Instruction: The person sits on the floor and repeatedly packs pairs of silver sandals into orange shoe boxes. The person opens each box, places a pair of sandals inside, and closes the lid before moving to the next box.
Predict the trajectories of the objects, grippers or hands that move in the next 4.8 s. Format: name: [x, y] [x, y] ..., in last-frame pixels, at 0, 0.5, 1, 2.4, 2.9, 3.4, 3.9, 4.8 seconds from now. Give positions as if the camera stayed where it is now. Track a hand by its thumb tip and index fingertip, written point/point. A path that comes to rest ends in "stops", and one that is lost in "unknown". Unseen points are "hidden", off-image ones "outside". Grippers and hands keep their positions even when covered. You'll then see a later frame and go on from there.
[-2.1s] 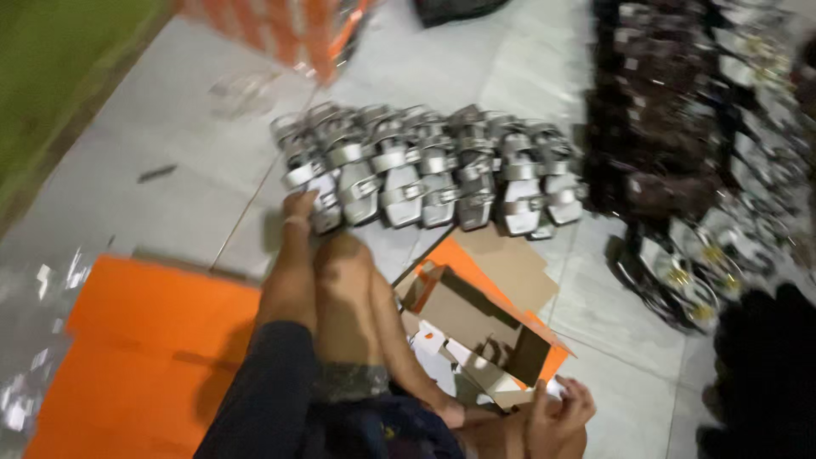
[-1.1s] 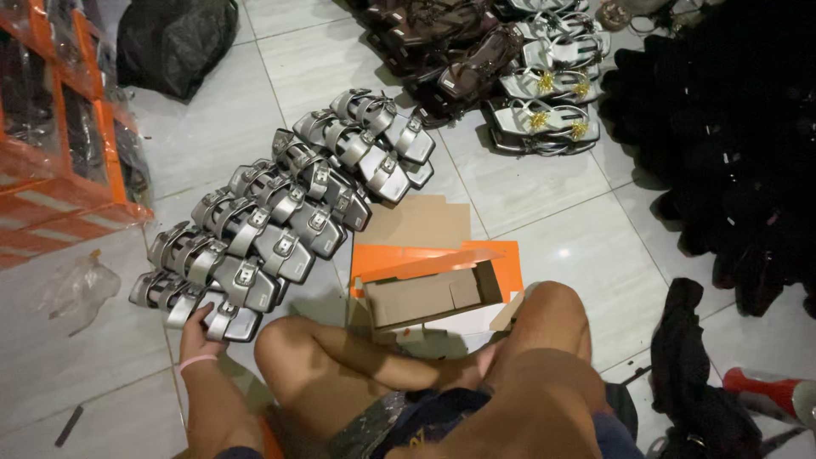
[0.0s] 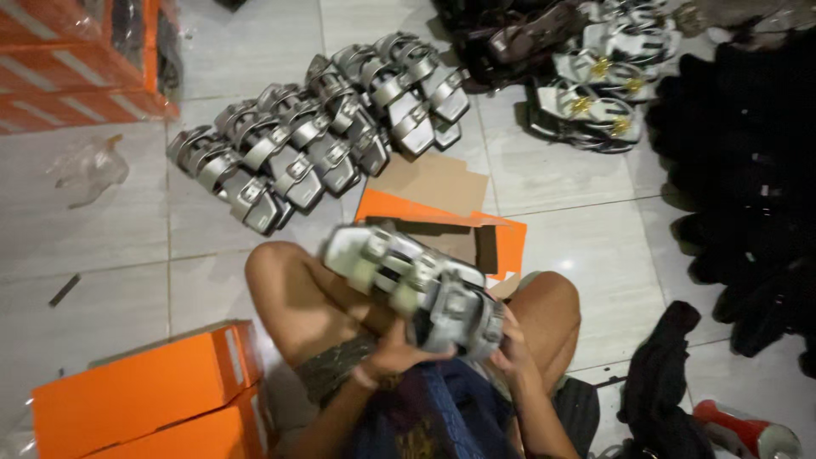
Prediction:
silver buckled sandal: [427, 303] [447, 273] [428, 277] [435, 253] stops
silver buckled sandal: [395, 270] [499, 297] [499, 327] [440, 248] [434, 245] [432, 236] [436, 244] [439, 245]
left hand: [409, 309]/[415, 286] [374, 255]/[372, 232] [381, 272]/[389, 247] [399, 251]/[415, 227] [387, 242]/[400, 220] [384, 236]/[393, 218] [398, 220]/[406, 220] [385, 250]/[394, 210]
right hand: [498, 322]/[488, 293] [556, 300]/[545, 294] [549, 338]/[534, 313] [476, 273]/[460, 254] [463, 258]/[462, 233] [456, 262]/[460, 231] [457, 267]/[458, 248] [480, 277]/[490, 235]

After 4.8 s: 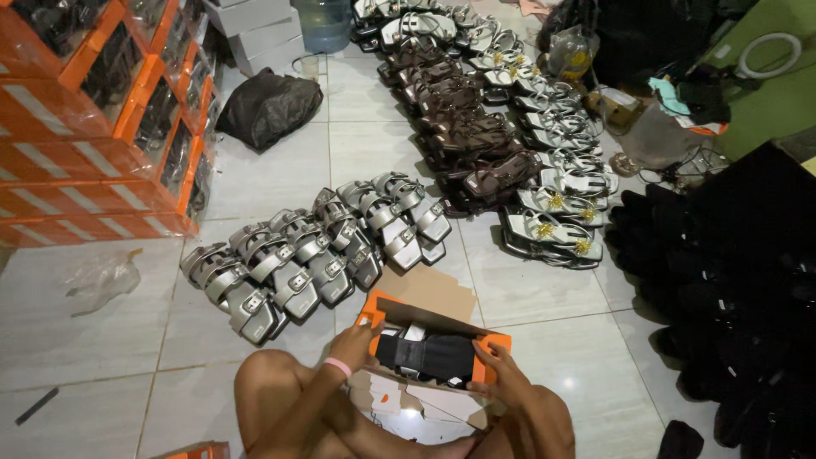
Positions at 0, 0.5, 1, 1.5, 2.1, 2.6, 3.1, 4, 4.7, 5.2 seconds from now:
orange shoe box: [427, 351] [427, 358] [418, 350] [430, 340] [440, 340] [441, 340] [441, 342] [429, 345] [270, 424] outside
left hand: [373, 363]/[382, 322] [396, 368]/[385, 322] [391, 364]/[381, 320] [387, 360]/[361, 318] [404, 378]/[407, 364] [389, 375]/[404, 364] [416, 380]/[415, 377] [409, 374]/[410, 372] [298, 454]/[221, 449] outside
right hand: [470, 390]/[476, 345] [457, 376]/[478, 343] [412, 309]/[415, 276] [439, 372]/[429, 341] [453, 386]/[440, 359] [464, 390]/[447, 368] [438, 390]/[437, 378] [430, 378]/[433, 362] [309, 454]/[312, 382] [283, 434]/[273, 419]

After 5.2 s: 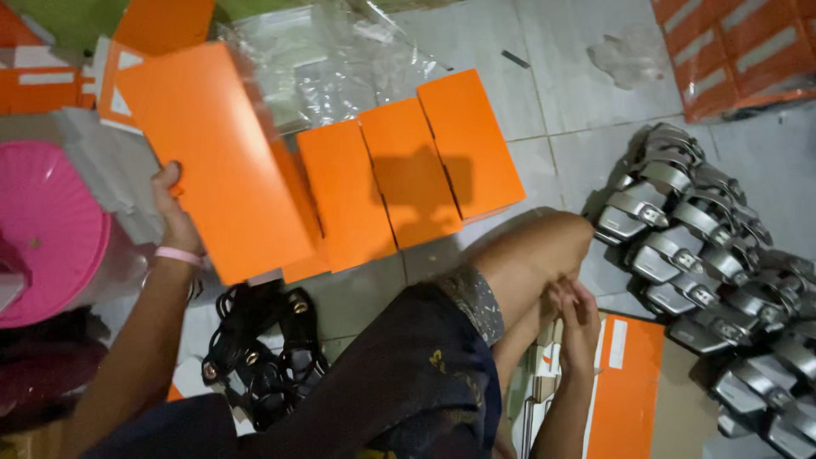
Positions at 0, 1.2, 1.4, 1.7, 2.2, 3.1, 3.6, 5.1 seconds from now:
orange shoe box: [214, 163] [305, 193] hidden hidden hidden hidden hidden hidden
orange shoe box: [622, 389] [652, 416] [641, 412] [705, 444] [683, 429] [669, 426] [643, 417] [630, 423]
left hand: [170, 165]/[203, 154] [576, 358]/[580, 372] [562, 355]/[560, 370] [568, 378]/[602, 400] [610, 353]/[640, 339] [618, 390]/[649, 376] [618, 388]/[638, 372] [659, 220]/[636, 192]
right hand: [566, 296]/[571, 281] [560, 429]/[592, 429] [554, 431]/[575, 426] [566, 438]/[599, 436] [616, 425]/[638, 445] [626, 458]/outside [623, 444]/outside [583, 442]/outside

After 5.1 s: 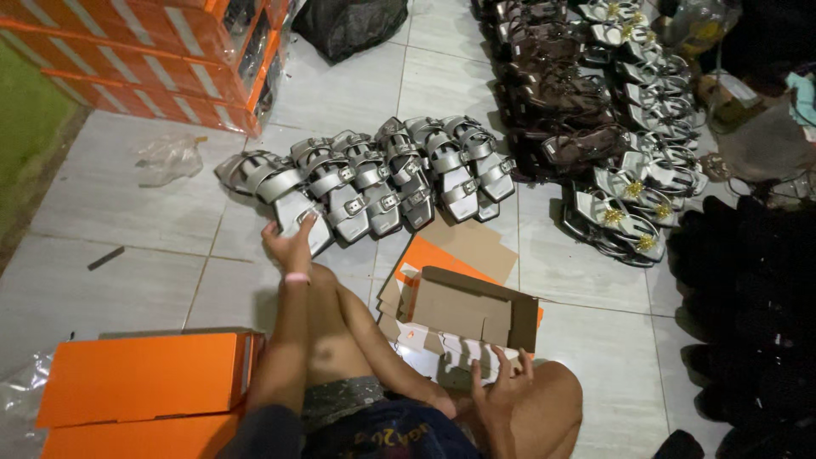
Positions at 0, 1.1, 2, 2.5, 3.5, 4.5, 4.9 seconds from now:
silver buckled sandal: [274, 198] [480, 319] [459, 327] [449, 330] [449, 330] hidden hidden
silver buckled sandal: [278, 205] [599, 419] [494, 313] [480, 316] [479, 317] [466, 314] [464, 310]
left hand: [311, 215]/[280, 218] [447, 310]/[446, 297] [437, 319]/[458, 291] [437, 318]/[453, 288] [431, 324]/[449, 291] [437, 326]/[432, 287] [434, 323]/[430, 284]
right hand: [477, 364]/[498, 347] [640, 457]/[632, 441] [536, 350]/[522, 331] [509, 350]/[507, 335] [513, 346]/[513, 328] [500, 344]/[503, 324] [466, 275]/[474, 240]

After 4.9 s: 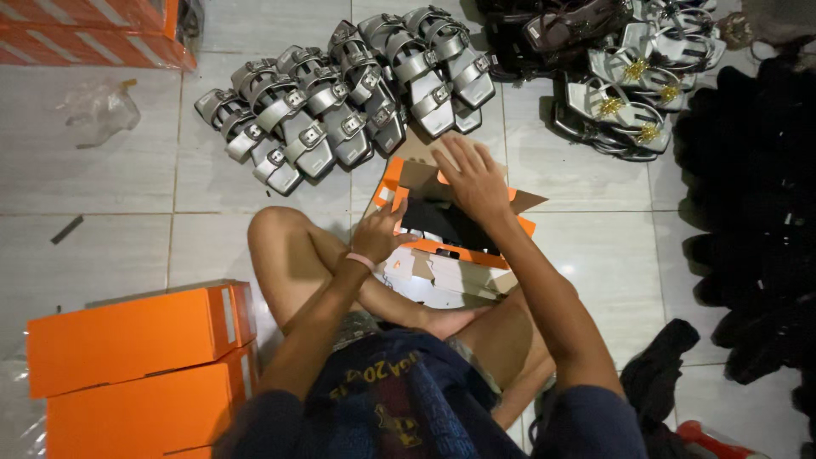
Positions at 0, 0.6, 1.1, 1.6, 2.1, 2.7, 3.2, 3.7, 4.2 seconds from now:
orange shoe box: [456, 223] [459, 223] [458, 225] [457, 225] [457, 220] [408, 234] [225, 329] [87, 378] [76, 366]
orange shoe box: [418, 177] [418, 177] [418, 177] [418, 177] [418, 177] [418, 177] [418, 177] [418, 177] [418, 218]
left hand: [414, 241]/[405, 202] [427, 256]/[430, 242] [427, 261]/[430, 251] [437, 262]/[433, 258] [436, 256]/[438, 252] [388, 274]/[359, 259] [216, 346]/[190, 339] [68, 416]/[89, 406] [374, 251]/[395, 227]
right hand: [435, 185]/[437, 145] [485, 270]/[465, 240] [471, 282]/[462, 260] [456, 270]/[468, 260] [459, 263]/[464, 251] [400, 261]/[403, 201] [299, 319]/[281, 296] [420, 260]/[417, 250] [420, 294]/[419, 282]

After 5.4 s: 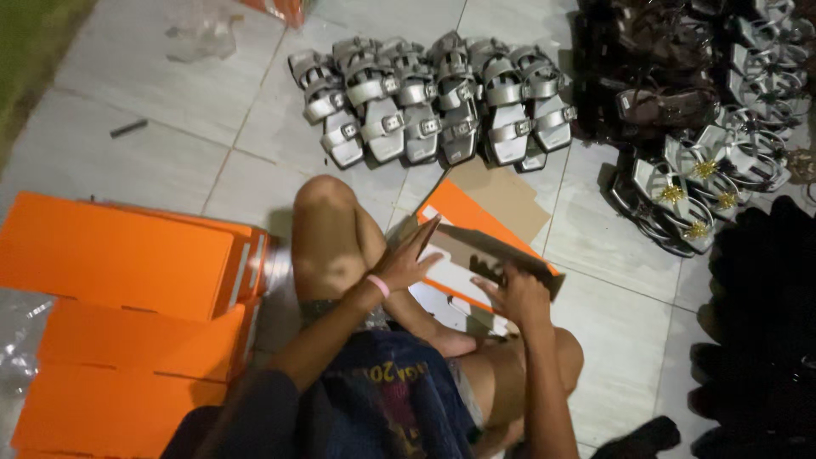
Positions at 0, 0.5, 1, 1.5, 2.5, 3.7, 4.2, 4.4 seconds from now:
orange shoe box: [482, 268] [501, 280] [508, 283] [514, 281] [512, 296] [497, 263] [550, 285] [550, 285]
pair of silver buckled sandals: [371, 99] [371, 99] [371, 99] [371, 99] [371, 99] [380, 94] [459, 228] [461, 295]
left hand: [440, 257]/[437, 219] [461, 277]/[477, 253] [461, 269]/[474, 251] [473, 270]/[477, 224] [474, 266]/[469, 250] [378, 136]/[377, 130] [461, 338]/[470, 315] [415, 340]/[443, 320]
right hand: [477, 281]/[501, 271] [521, 282]/[533, 279] [558, 313]/[581, 313] [538, 327]/[555, 307] [529, 298]/[557, 279] [508, 315]/[527, 304] [536, 320]/[510, 285] [547, 344]/[523, 322]

